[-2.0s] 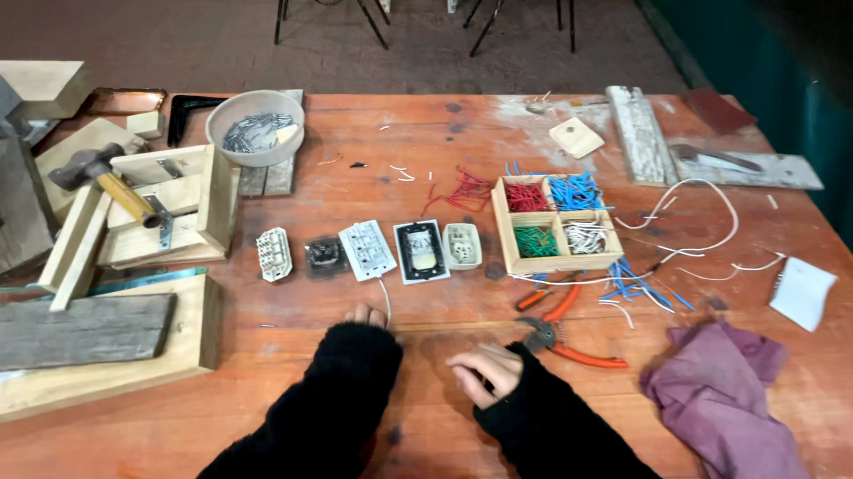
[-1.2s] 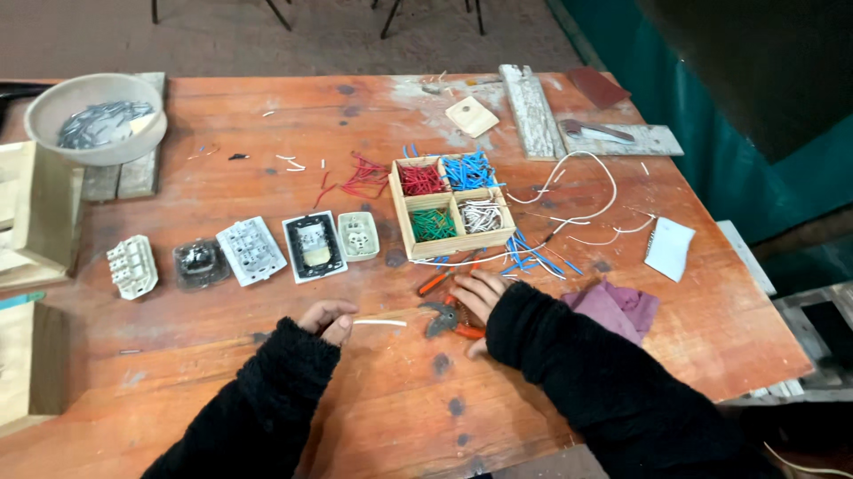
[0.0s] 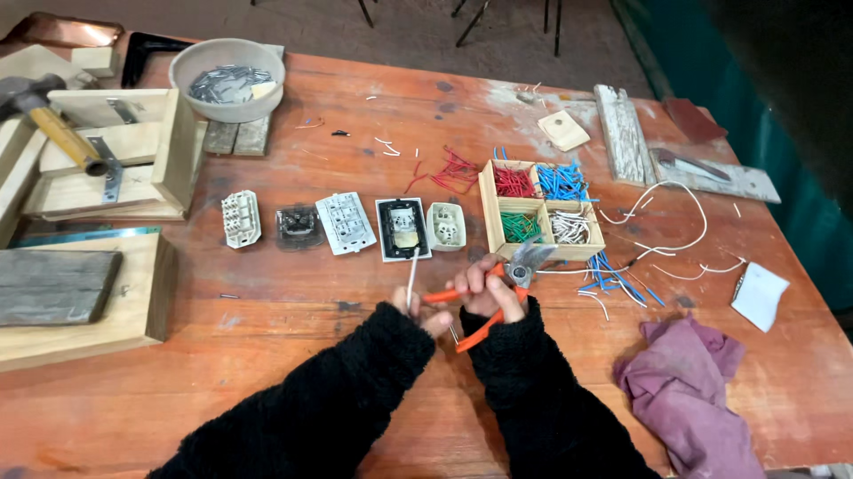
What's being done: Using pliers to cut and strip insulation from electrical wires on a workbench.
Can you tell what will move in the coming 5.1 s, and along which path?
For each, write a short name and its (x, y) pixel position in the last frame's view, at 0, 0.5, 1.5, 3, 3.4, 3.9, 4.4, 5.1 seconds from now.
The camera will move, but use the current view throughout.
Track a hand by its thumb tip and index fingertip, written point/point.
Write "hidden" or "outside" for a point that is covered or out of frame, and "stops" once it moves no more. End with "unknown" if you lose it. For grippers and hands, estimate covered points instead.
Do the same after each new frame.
orange-handled cutting pliers: (496, 286) (502, 294) (509, 297) (478, 317) (495, 310) (465, 319) (452, 326) (451, 327)
short white electrical wire: (411, 285) (415, 295) (417, 298) (394, 296) (424, 310) (417, 288) (430, 301) (439, 302)
left hand: (447, 314)/(418, 311) (462, 336)/(433, 325) (453, 329)/(428, 318) (375, 271)/(404, 278) (437, 322)/(432, 298) (446, 278)/(448, 280) (422, 305)/(420, 301) (435, 312)/(433, 308)
right hand: (492, 279)/(486, 263) (490, 289)/(482, 278) (498, 291)/(489, 292) (446, 321)/(443, 312) (464, 309)/(462, 304) (440, 321)/(441, 301) (434, 321)/(434, 304) (429, 323)/(437, 308)

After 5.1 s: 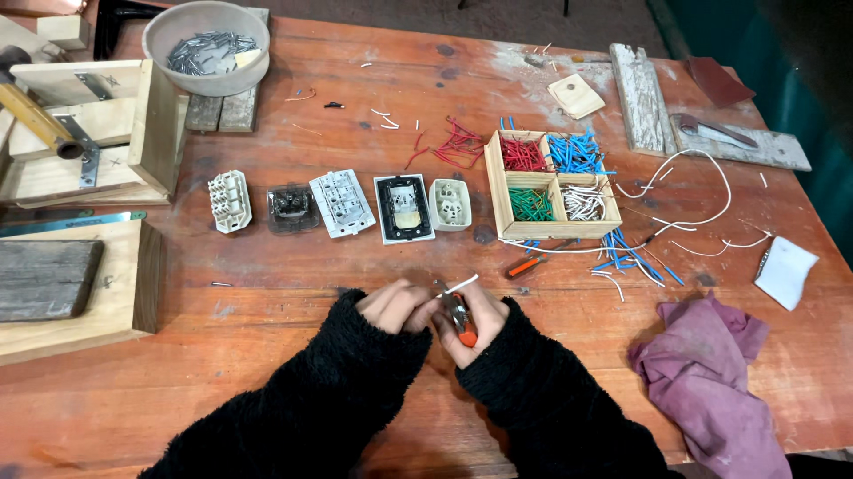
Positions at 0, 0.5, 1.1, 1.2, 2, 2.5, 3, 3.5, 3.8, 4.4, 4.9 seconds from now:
orange-handled cutting pliers: (460, 318) (462, 321) (463, 321) (461, 321) (466, 323) (463, 319) (459, 323) (466, 330) (461, 323) (465, 330) (497, 295)
left hand: (443, 302)/(440, 297) (437, 306)/(441, 294) (433, 299)/(442, 302) (434, 298)/(440, 302) (432, 302)/(444, 313) (440, 300)/(440, 304) (435, 299)/(437, 302) (433, 301)/(440, 326) (440, 307)/(431, 295) (432, 301)/(443, 321) (430, 307)/(439, 284)
right hand: (436, 314)/(444, 297) (442, 314)/(446, 307) (438, 331)/(439, 310) (437, 328)/(439, 306) (435, 337)/(438, 321) (439, 324)/(443, 311) (436, 324)/(440, 309) (440, 330)/(447, 316) (439, 323)/(442, 308) (434, 339)/(434, 319) (464, 306)/(461, 292)

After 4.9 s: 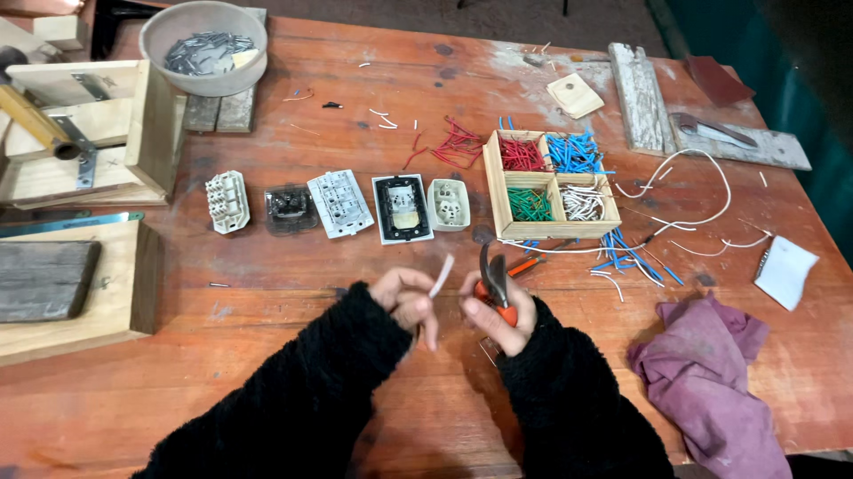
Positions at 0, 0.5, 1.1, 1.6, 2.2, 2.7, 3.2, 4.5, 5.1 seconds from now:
orange-handled cutting pliers: (497, 294) (469, 316) (461, 316) (461, 316) (460, 318) (462, 321) (461, 322) (480, 297) (492, 284)
left hand: (431, 306)/(439, 283) (430, 296)/(438, 296) (427, 283)/(425, 274) (430, 290)/(428, 285) (431, 298)/(432, 292) (429, 298)/(434, 292) (429, 298)/(437, 291) (433, 294)/(446, 301) (419, 279)/(437, 274)
right hand: (465, 305)/(461, 291) (438, 321)/(444, 296) (437, 317)/(445, 290) (435, 320)/(444, 291) (437, 321)/(445, 294) (442, 318)/(445, 299) (435, 320)/(444, 296) (450, 306)/(456, 295) (699, 269)/(701, 251)

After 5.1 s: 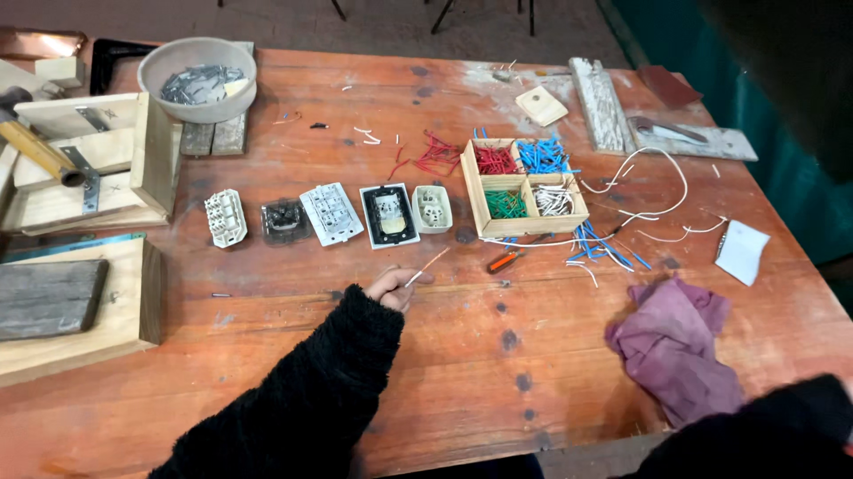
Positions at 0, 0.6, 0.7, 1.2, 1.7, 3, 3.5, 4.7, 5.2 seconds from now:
orange-handled cutting pliers: (475, 281) (484, 268) (486, 265) (494, 280) (480, 280) (472, 289) (498, 267) (447, 305) (445, 305)
short white electrical wire: (417, 275) (380, 275) (388, 277) (401, 292) (398, 289) (355, 272) (393, 267) (433, 283) (435, 278)
left hand: (408, 283)/(424, 277) (418, 275)/(402, 296) (419, 281)/(400, 296) (458, 319)/(453, 305) (454, 330)/(435, 307) (398, 274)/(387, 277) (401, 284)/(418, 261) (427, 294)/(422, 281) (419, 291)/(425, 288)
right hand: (656, 253)/(657, 237) (480, 261)/(462, 236) (483, 257)/(468, 234) (481, 265)/(478, 245) (474, 274)/(468, 248) (458, 307)/(440, 259) (485, 265)/(470, 262) (427, 301)/(439, 289) (423, 304)/(436, 291)

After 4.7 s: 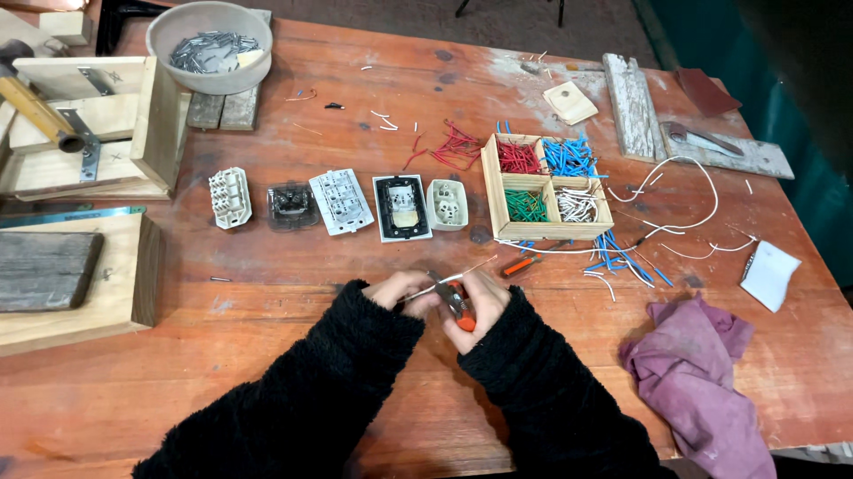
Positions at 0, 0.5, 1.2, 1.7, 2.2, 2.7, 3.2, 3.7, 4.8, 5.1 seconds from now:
left hand: (436, 293)/(432, 278) (429, 291)/(436, 288) (440, 290)/(435, 280) (421, 284)/(425, 285) (416, 282)/(422, 292) (435, 293)/(432, 289) (421, 290)/(425, 303) (430, 288)/(433, 285) (432, 294)/(433, 292) (425, 296)/(428, 296)

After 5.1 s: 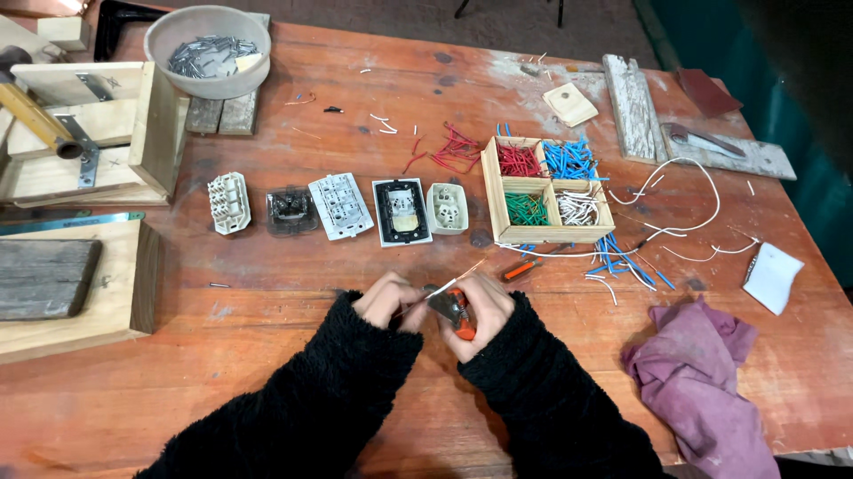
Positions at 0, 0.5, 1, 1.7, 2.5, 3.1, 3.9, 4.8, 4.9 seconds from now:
left hand: (424, 300)/(427, 300) (423, 303)/(419, 311) (423, 293)/(422, 299) (427, 296)/(426, 302) (423, 299)/(435, 321) (427, 296)/(435, 308) stops
right hand: (436, 310)/(449, 295) (437, 311)/(446, 296) (436, 309)/(448, 295) (438, 315)/(452, 296) (447, 323)/(458, 301) (443, 320)/(455, 299) (443, 321)/(457, 299) (430, 335)/(435, 320) (432, 330)/(436, 317)

